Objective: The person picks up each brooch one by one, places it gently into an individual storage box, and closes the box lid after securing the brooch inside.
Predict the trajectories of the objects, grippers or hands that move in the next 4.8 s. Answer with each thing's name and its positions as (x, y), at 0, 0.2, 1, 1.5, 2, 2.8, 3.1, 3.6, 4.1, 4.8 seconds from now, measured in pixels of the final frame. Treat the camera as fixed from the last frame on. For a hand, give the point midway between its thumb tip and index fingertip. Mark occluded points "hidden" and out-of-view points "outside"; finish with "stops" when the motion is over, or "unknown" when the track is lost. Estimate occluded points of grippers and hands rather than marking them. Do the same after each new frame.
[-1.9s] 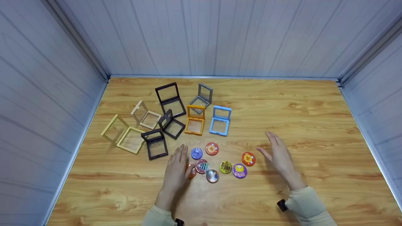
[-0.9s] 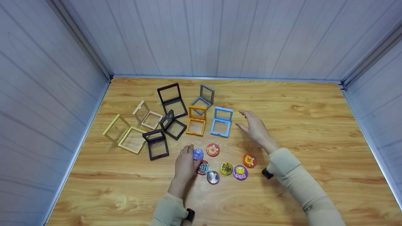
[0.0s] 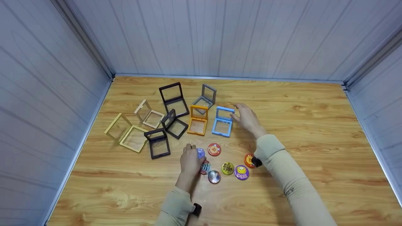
light blue storage box: (223, 122) (223, 122) (224, 122) (224, 122) (228, 127) (234, 136) (235, 139) stops
blue-violet round brooch: (199, 154) (199, 154) (199, 153) (199, 152) (202, 150) (210, 149) (214, 149) (220, 146) (227, 143) (233, 142)
left hand: (198, 152) (198, 153) (198, 153) (199, 152) (202, 149) (210, 147) (213, 147) (219, 144) (227, 142) (232, 140)
right hand: (230, 109) (228, 109) (227, 110) (229, 111) (234, 115) (241, 126) (244, 129) stops

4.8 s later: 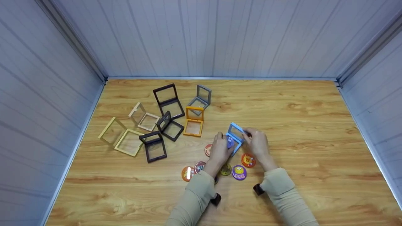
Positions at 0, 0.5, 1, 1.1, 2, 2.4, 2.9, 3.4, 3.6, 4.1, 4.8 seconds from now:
left hand: (228, 140) (230, 141) (230, 141) (230, 141) (220, 146) stops
right hand: (241, 131) (240, 131) (241, 130) (240, 131) (240, 131) (240, 131) (237, 134) (233, 141) (232, 144) (229, 149) (228, 153)

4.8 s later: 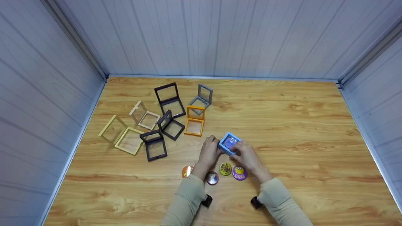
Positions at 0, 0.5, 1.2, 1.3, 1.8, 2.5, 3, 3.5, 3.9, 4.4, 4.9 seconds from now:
light blue storage box: (230, 144) (230, 144) (231, 144) (233, 143) (241, 140) (253, 135) (261, 134) (269, 131) (276, 129) (283, 127) (289, 126)
blue-violet round brooch: (231, 144) (231, 144) (231, 143) (233, 142) (241, 139) (252, 135) (260, 132) (269, 130) (275, 128) (283, 126) (288, 125)
left hand: (221, 146) (221, 146) (219, 144) (217, 142) (205, 136) (191, 113) (189, 106) (188, 108) (187, 108) (185, 110) (188, 114)
right hand: (228, 153) (228, 153) (227, 150) (230, 150) (239, 146) (253, 141) (263, 138) unknown

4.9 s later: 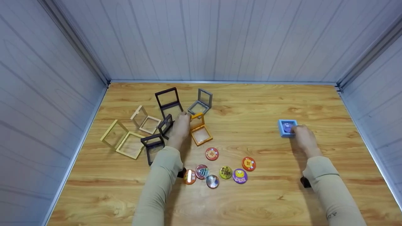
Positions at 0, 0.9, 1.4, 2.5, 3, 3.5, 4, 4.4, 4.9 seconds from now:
orange storage box: (200, 130) (204, 136) stops
left hand: (189, 118) (193, 125) stops
right hand: (292, 131) (296, 130) (281, 131) (232, 150) (221, 154) (215, 156) (213, 156) stops

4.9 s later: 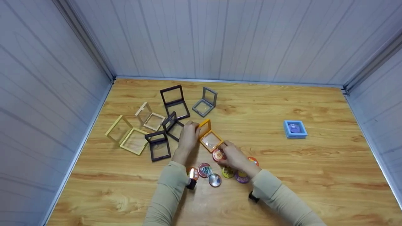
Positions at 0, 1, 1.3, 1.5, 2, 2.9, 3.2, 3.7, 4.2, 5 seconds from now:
coral red cartoon brooch: (219, 154) (214, 142) stops
left hand: (198, 125) (198, 126) (198, 126) (198, 126) (198, 126) (198, 126) (198, 126) (198, 126) (200, 127) (210, 137)
right hand: (216, 153) (211, 141) (210, 138) (209, 138) (208, 139) (216, 139) stops

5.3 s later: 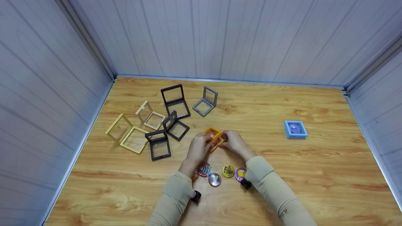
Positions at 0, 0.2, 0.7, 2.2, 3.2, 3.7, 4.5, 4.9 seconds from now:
orange storage box: (214, 139) (213, 139) (213, 139) (213, 140) (231, 136) (240, 136) (256, 136) (262, 136)
coral red cartoon brooch: (212, 139) (212, 139) (212, 139) (213, 139) (231, 136) (241, 135) (256, 135) (263, 135)
left hand: (212, 140) (212, 143) (212, 147) (210, 137) (204, 105) (211, 94) (216, 95) (214, 94)
right hand: (218, 141) (218, 141) (218, 141) (216, 141) (233, 140) (244, 140) (259, 141) (264, 141)

